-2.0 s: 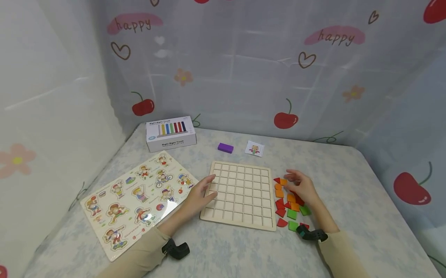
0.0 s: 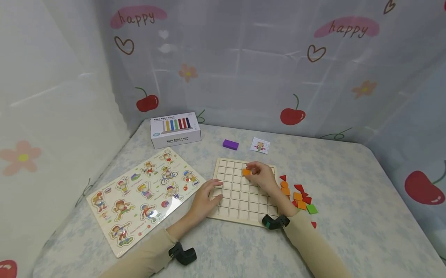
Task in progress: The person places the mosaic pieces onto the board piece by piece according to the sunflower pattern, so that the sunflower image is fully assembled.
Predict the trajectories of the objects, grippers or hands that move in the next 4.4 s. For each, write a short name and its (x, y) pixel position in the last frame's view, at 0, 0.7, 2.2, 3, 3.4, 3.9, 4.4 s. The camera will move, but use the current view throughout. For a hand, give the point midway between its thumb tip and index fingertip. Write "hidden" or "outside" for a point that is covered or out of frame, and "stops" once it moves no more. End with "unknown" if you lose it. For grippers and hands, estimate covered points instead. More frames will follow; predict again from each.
red triangle tile: (284, 178) (284, 178) (283, 177) (284, 177) (281, 173) (258, 173) (256, 174)
left hand: (225, 189) (224, 188) (221, 187) (225, 199) (227, 203) (224, 201) (224, 200)
right hand: (247, 171) (253, 168) (287, 173) (287, 173) (283, 171) (260, 171) (258, 171)

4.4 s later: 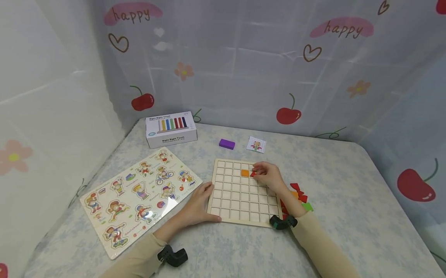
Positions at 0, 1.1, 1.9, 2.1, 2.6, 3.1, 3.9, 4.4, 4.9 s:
red triangle tile: hidden hidden (300, 191) (300, 191) (304, 191) (303, 190) (252, 170) (238, 170) (239, 171)
right hand: (254, 171) (282, 172) (301, 189) (301, 189) (305, 188) (306, 186) (254, 169) (238, 169) (236, 170)

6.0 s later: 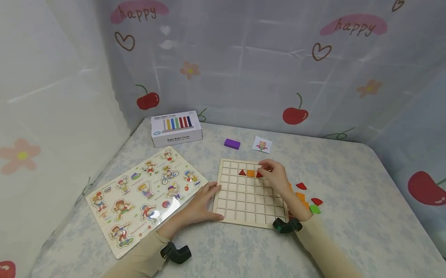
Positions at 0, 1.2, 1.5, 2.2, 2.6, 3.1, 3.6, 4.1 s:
orange square tile: (300, 197) (300, 196) (300, 195) (275, 180) (247, 178) (242, 180) stops
right hand: (260, 167) (299, 192) (300, 192) (274, 179) (247, 177) (242, 178) (243, 178) (274, 175)

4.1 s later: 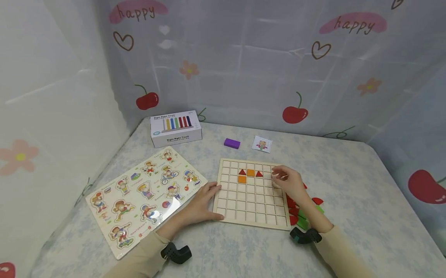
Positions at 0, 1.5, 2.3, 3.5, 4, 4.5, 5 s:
orange round tile: hidden (287, 179) (251, 179) stops
orange square tile: (290, 191) (290, 191) (290, 191) (289, 191) (290, 188) (268, 180) (260, 182)
right hand: (274, 174) (287, 177) (251, 178) (291, 189) (292, 188) (270, 180) (262, 181)

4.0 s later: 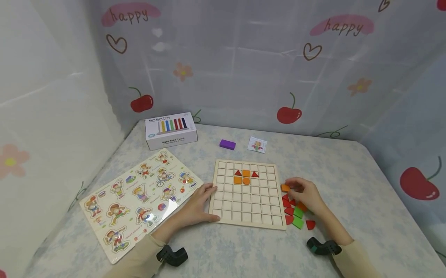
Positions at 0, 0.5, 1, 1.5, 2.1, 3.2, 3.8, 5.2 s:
orange square tile: (285, 188) (263, 180) (255, 182) stops
red triangle tile: (293, 202) (293, 202) (293, 202) (293, 202) (293, 202) (291, 195) (241, 188) (237, 188)
right hand: (287, 187) (265, 180) (257, 181) (259, 181) (289, 188) (293, 193) (243, 186) (239, 187)

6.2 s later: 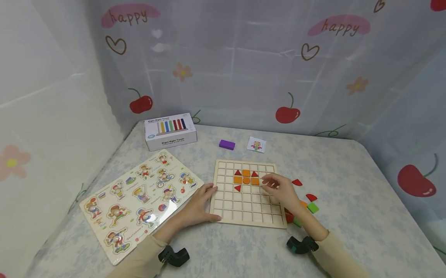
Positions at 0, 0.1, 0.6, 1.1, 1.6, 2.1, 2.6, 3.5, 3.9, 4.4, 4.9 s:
orange square tile: (304, 204) (304, 204) (304, 204) (302, 204) (288, 192) (270, 188) (272, 189) (248, 188) stops
right hand: (264, 184) (273, 187) (303, 199) (304, 201) (290, 190) (266, 185) (269, 185) (246, 186) (246, 186) (255, 183) (286, 188)

